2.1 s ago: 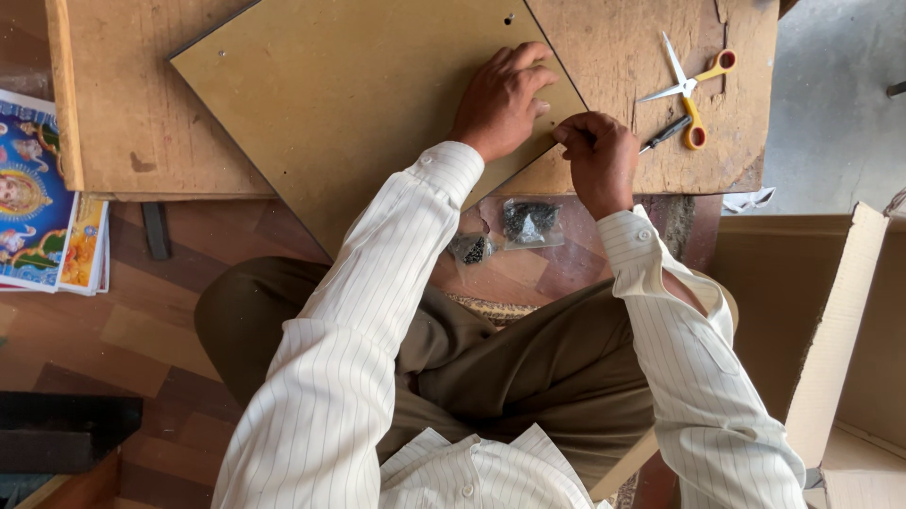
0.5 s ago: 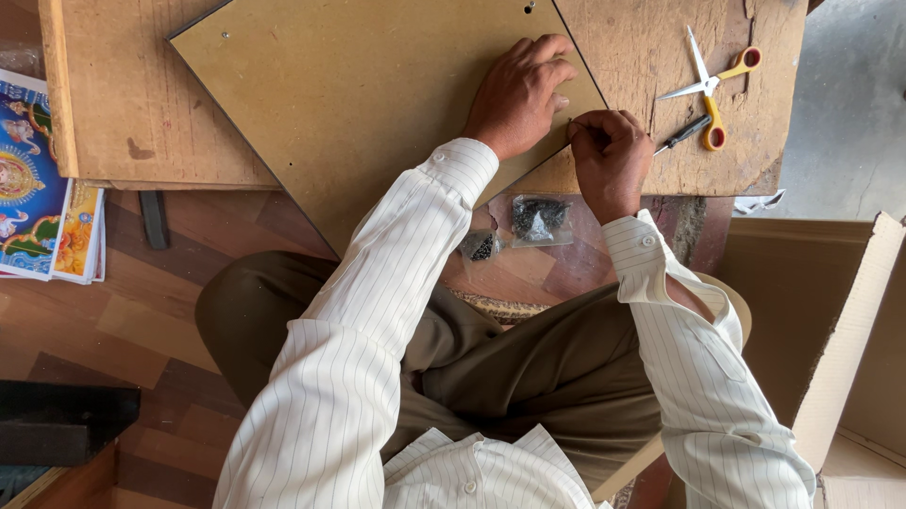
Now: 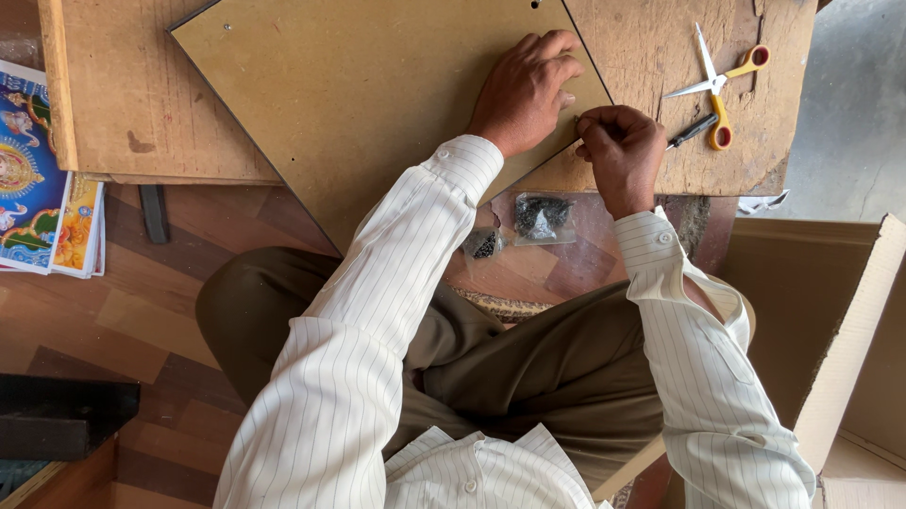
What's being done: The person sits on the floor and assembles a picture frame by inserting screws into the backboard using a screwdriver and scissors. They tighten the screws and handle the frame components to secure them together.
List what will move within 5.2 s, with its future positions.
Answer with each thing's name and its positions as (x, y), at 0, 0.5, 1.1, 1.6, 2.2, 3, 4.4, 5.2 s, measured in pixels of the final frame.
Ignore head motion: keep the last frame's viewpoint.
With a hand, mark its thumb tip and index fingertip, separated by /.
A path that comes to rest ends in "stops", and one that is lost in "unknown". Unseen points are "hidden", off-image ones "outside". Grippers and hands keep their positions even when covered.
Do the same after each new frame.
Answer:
black-handled screwdriver: (687, 134) (687, 134) (687, 134) (687, 134) (703, 123) (678, 94) (627, 100) (625, 103)
left hand: (567, 98)/(574, 76) (567, 98)/(573, 76) (566, 98)/(573, 74) (563, 109)/(572, 87) (560, 109)/(565, 92) (564, 106)/(569, 92) (595, 110)/(599, 98) (582, 105)/(588, 98)
right hand: (586, 124)/(582, 120) (585, 119)/(583, 118) (580, 114)/(581, 118) (577, 111)/(578, 114) (666, 110)/(681, 117) (650, 110)/(662, 91) (622, 93)/(665, 60) (617, 82)/(639, 54)

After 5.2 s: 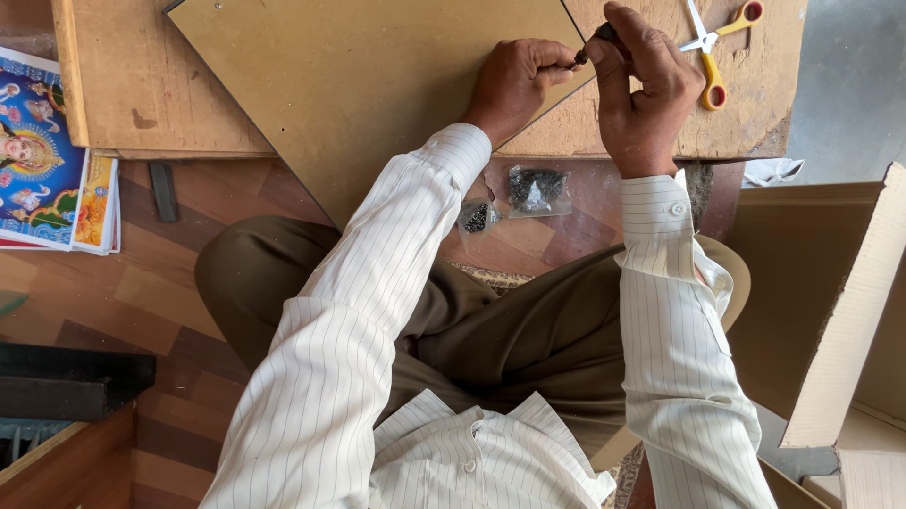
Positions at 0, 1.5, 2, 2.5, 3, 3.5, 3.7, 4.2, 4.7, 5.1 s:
right hand: (595, 39)/(614, 7) (593, 43)/(618, 34) (594, 46)/(607, 19) (596, 48)/(607, 16) (598, 49)/(611, 21) (598, 47)/(604, 22) (582, 31)/(608, 37) (600, 39)/(608, 13) (601, 34)/outside (598, 41)/(599, 13)

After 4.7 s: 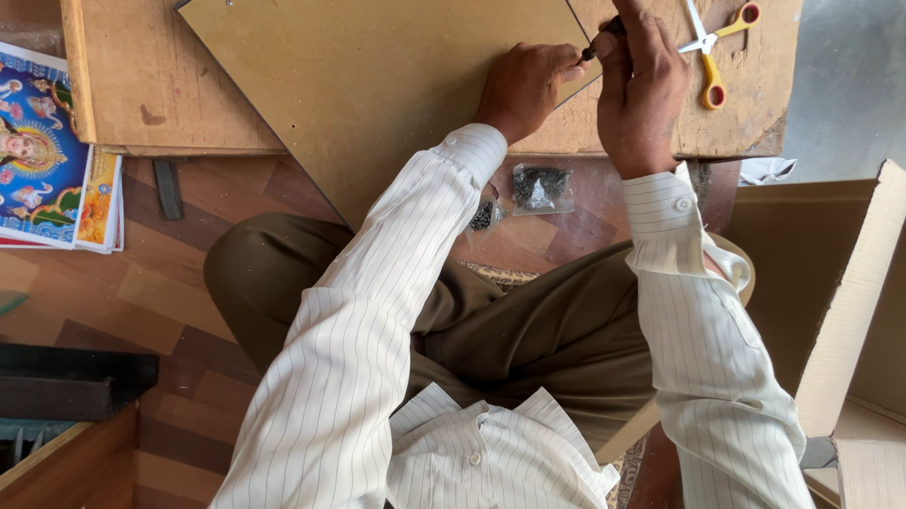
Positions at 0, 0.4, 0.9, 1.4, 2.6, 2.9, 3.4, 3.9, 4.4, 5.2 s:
black-handled screwdriver: (600, 41) (594, 48) (606, 54) (595, 47) (586, 55) (600, 50) (600, 47) (598, 50) (616, 43) (614, 46)
right hand: (605, 33)/outside (602, 40)/(604, 12) (589, 42)/(617, 51) (599, 42)/(600, 16) (597, 49)/(590, 33) (586, 41)/(608, 44) (598, 40)/(601, 26) (608, 45)/(607, 12) (595, 34)/(617, 39) (600, 32)/(619, 40)

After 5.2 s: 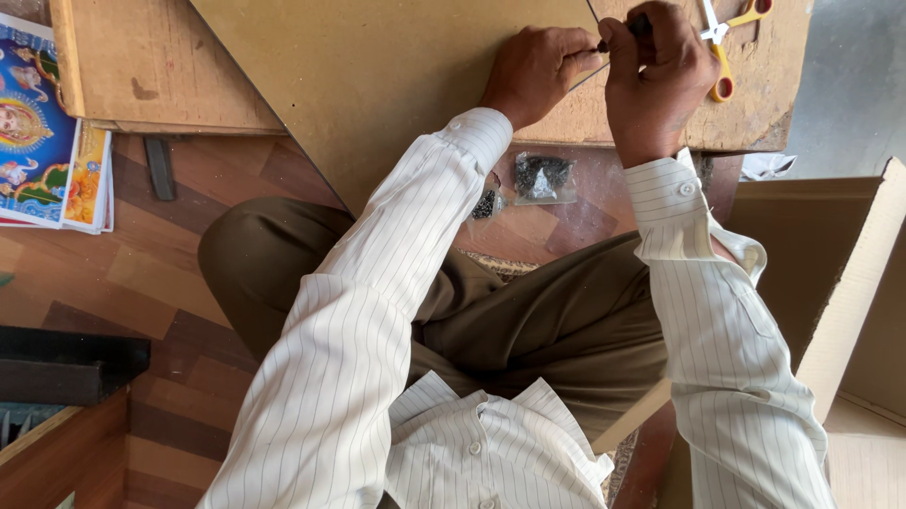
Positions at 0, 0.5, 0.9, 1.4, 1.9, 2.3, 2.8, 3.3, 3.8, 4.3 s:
black-handled screwdriver: (623, 33) (619, 30) (612, 26) (608, 29) (607, 28) (604, 35) (605, 39) (609, 34) stops
right hand: (610, 17)/(629, 27) (611, 21)/(625, 20) (601, 16)/(615, 5) (606, 23)/(609, 25) (608, 31)/(606, 24) (612, 32)/(606, 7) (610, 40)/(607, 27) (608, 36)/(608, 32) (594, 33)/(610, 22) (604, 32)/outside

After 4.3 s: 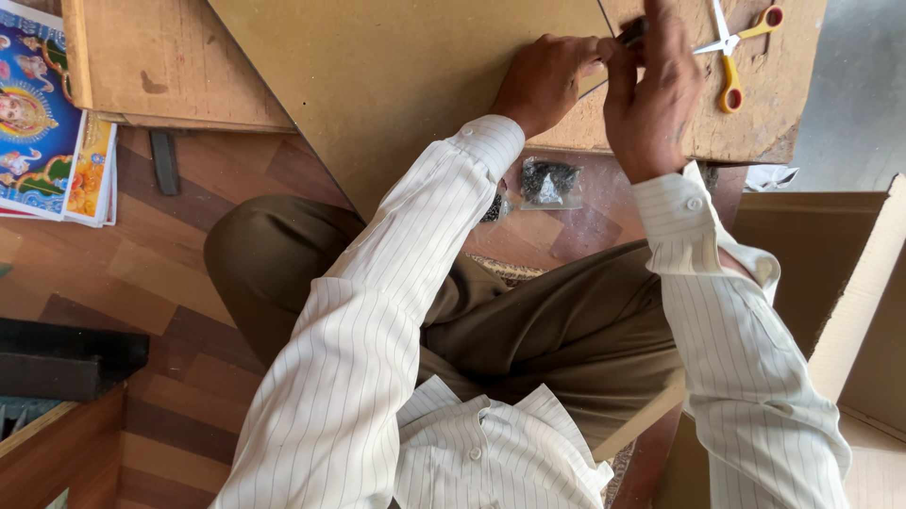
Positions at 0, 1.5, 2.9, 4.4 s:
tan picture frame backboard: (405, 54) (413, 32) (473, 14) (477, 35)
black-handled screwdriver: (626, 35) (722, 77) (536, 212) (554, 72)
left hand: (596, 62)/(604, 55) (577, 73)/(595, 50) (341, 72)/(301, 28) (476, 201)/(472, 207)
right hand: (621, 38)/outside (735, 41)/(750, 25) (513, 145)/(509, 157) (571, 87)/(585, 73)

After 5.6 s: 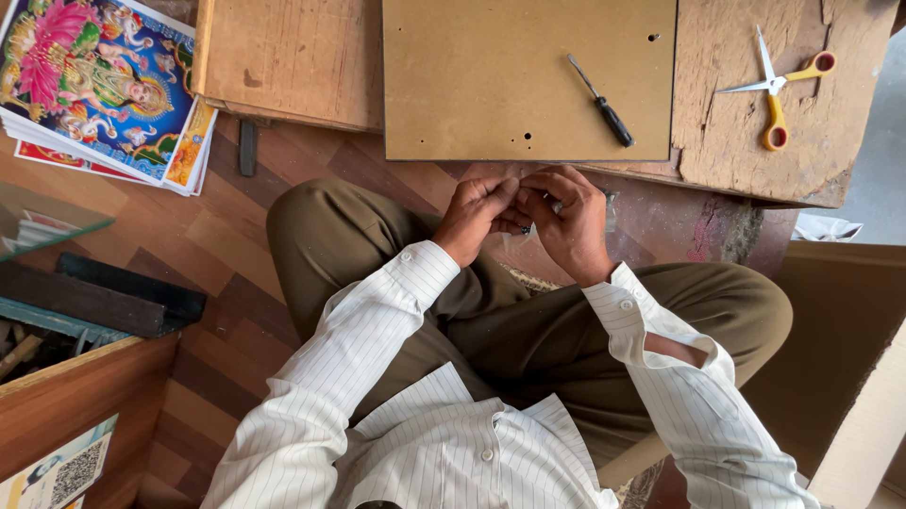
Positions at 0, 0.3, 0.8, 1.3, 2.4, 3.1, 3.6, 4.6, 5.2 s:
black-handled screwdriver: (602, 103) (602, 103) (602, 103) (602, 103) (602, 103) (602, 103) (602, 103) (613, 114) (566, 119)
small metal screw: (518, 184) (518, 179) (532, 138) (517, 153) (518, 148) (516, 145) (510, 139) hidden (516, 132)
left hand: (510, 180)/(524, 198) (509, 175)/(518, 185) (501, 139)/(502, 134) (497, 153)/(498, 152) (500, 150)/(506, 148) (500, 148)/(508, 147) (498, 141)/(507, 139) (509, 130)/(504, 128) (513, 122)/(517, 112)
right hand: (530, 194)/(526, 182) (523, 187)/(522, 177) (542, 145)/(543, 136) (531, 161)/(530, 153) (534, 156)/(530, 146) (541, 154)/(529, 144) (536, 147)/(526, 138) (621, 114)/(642, 102) (568, 123)/(606, 76)

